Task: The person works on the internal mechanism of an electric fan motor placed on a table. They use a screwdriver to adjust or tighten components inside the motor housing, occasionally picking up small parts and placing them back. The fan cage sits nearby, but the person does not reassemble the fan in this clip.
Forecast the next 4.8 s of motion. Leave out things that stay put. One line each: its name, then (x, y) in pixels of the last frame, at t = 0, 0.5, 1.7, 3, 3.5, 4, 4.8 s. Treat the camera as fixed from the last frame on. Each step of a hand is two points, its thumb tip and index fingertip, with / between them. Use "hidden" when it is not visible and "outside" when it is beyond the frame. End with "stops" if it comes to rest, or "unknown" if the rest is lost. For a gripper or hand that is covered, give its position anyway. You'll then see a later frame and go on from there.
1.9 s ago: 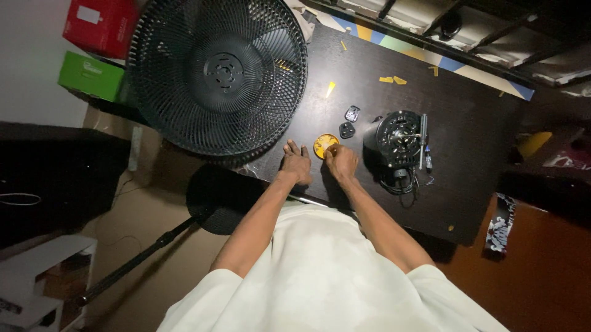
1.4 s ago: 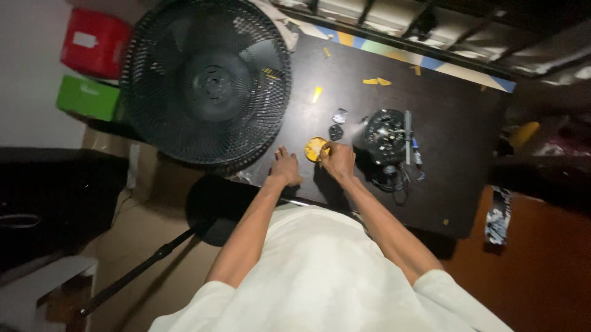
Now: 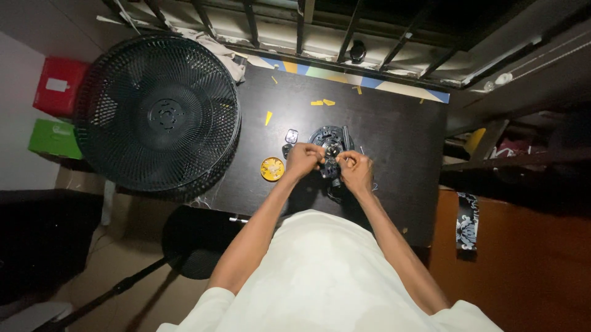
black-handled screwdriver: (346, 142) (346, 142) (346, 142) (351, 148) (360, 145) (356, 147) (354, 149)
left hand: (322, 153)/(324, 151) (321, 165)/(317, 142) (319, 164)/(316, 143) (319, 162)/(317, 149) (341, 165)/(340, 166) (332, 160)/(331, 155) (330, 167)/(330, 154)
right hand: (339, 159)/(339, 159) (339, 161)/(339, 155) (334, 160)/(337, 160) (348, 146)/(349, 149) (359, 143)/(356, 149) (351, 149)/(351, 144) (348, 150)/(350, 145)

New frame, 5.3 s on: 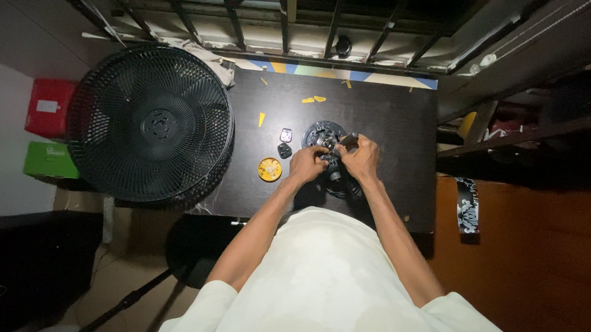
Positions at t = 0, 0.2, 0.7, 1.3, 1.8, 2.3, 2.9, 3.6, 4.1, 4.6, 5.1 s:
left hand: (326, 164)/(326, 151) (326, 164)/(326, 151) (325, 155)/(325, 143) (330, 154)/(329, 148) (331, 157)/(330, 148) (331, 153)/(330, 147) (329, 156)/(327, 148) (330, 153)/(328, 147) (327, 153)/(328, 146) (328, 154)/(328, 146) (323, 159)/(321, 149)
right hand: (339, 145)/(344, 143) (335, 144)/(346, 146) (323, 144)/(342, 157) (339, 147)/(339, 139) (332, 134)/(344, 134) (338, 132)/(348, 129) (335, 143)/(342, 136) (336, 126)/(340, 131) (346, 144)/(336, 130) (342, 149)/(334, 137) (338, 154)/(333, 147)

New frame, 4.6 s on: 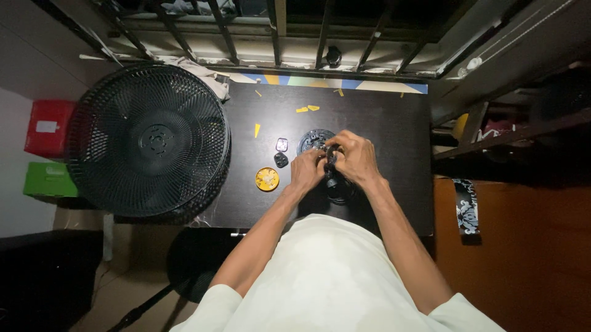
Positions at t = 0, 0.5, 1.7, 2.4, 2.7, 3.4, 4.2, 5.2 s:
black-handled screwdriver: (333, 150) (330, 152) (335, 150) (354, 155) (338, 183) (351, 142) (346, 152) (348, 149)
left hand: (324, 159)/(323, 152) (319, 165)/(316, 155) (321, 164)/(318, 155) (306, 150)/(306, 147) (301, 143)/(302, 118) (304, 163)/(299, 151) (268, 178)/(267, 179) (277, 182)/(277, 184)
right hand: (336, 154)/(328, 143) (333, 159)/(328, 153) (331, 152)/(335, 142) (348, 153)/(344, 154) (336, 172)/(333, 178) (346, 140)/(344, 145) (342, 148)/(336, 150) (341, 149)/(337, 151)

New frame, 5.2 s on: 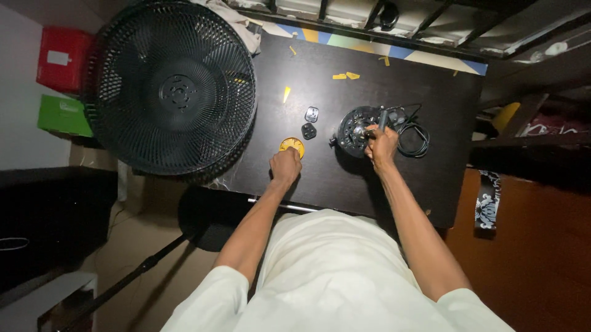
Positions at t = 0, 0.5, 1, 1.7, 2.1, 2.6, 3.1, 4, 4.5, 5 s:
left hand: (297, 152)/(295, 154) (345, 132)/(343, 133) (345, 134)/(342, 134) (346, 134)/(344, 133) (345, 134)/(345, 130) stops
right hand: (373, 128)/(369, 130) (367, 126)/(363, 128) (364, 126)/(361, 130) (365, 128)/(361, 130) (365, 126)/(362, 130) (365, 126)/(362, 130) (366, 127)/(360, 130) (387, 115)/(379, 118) (368, 131)/(372, 123) (362, 133)/(367, 127)

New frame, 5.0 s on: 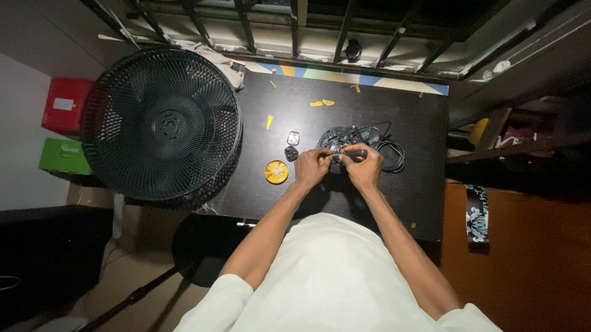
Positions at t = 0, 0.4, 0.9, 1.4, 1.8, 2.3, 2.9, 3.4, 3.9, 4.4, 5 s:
right hand: (341, 155)/(345, 149) (340, 155)/(345, 150) (340, 154)/(345, 150) (328, 150)/(347, 152) (330, 150)/(351, 155) (344, 147)/(340, 134) (332, 136)/(354, 152) (346, 148)/(341, 133) (336, 142)/(352, 145) (343, 143)/(347, 122) (341, 142)/(352, 141)

